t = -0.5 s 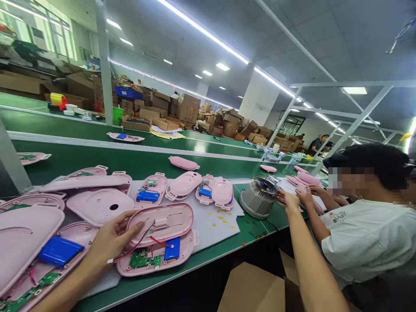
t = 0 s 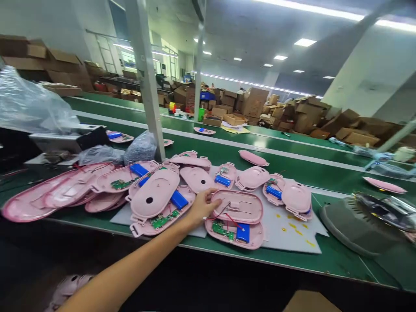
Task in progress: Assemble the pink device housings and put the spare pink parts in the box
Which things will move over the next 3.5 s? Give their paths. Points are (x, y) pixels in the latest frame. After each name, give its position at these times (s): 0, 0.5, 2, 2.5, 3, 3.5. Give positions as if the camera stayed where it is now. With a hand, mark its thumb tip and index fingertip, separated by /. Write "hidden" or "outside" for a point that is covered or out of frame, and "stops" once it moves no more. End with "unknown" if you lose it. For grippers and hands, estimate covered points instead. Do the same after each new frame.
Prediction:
pink oval cover with red wires: (237, 207) (237, 206) hidden hidden (232, 197) (221, 192)

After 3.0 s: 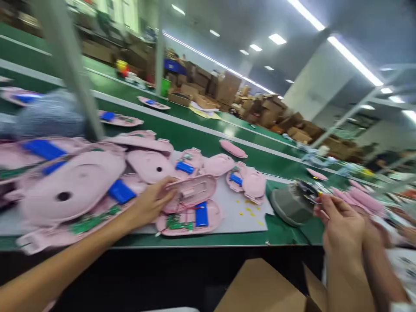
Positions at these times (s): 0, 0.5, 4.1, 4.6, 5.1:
pink oval cover with red wires: (188, 192) (175, 188) outside hidden hidden
left hand: (176, 190)/(176, 187) (162, 190)/(164, 181) unknown
right hand: (310, 191)/(308, 194) (166, 205)/(165, 208) outside unknown

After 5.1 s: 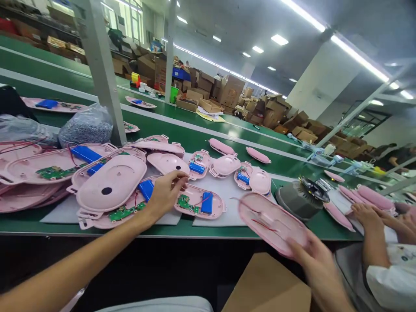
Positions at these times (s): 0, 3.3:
right hand: (289, 229)/(288, 214) (268, 182)/(269, 185)

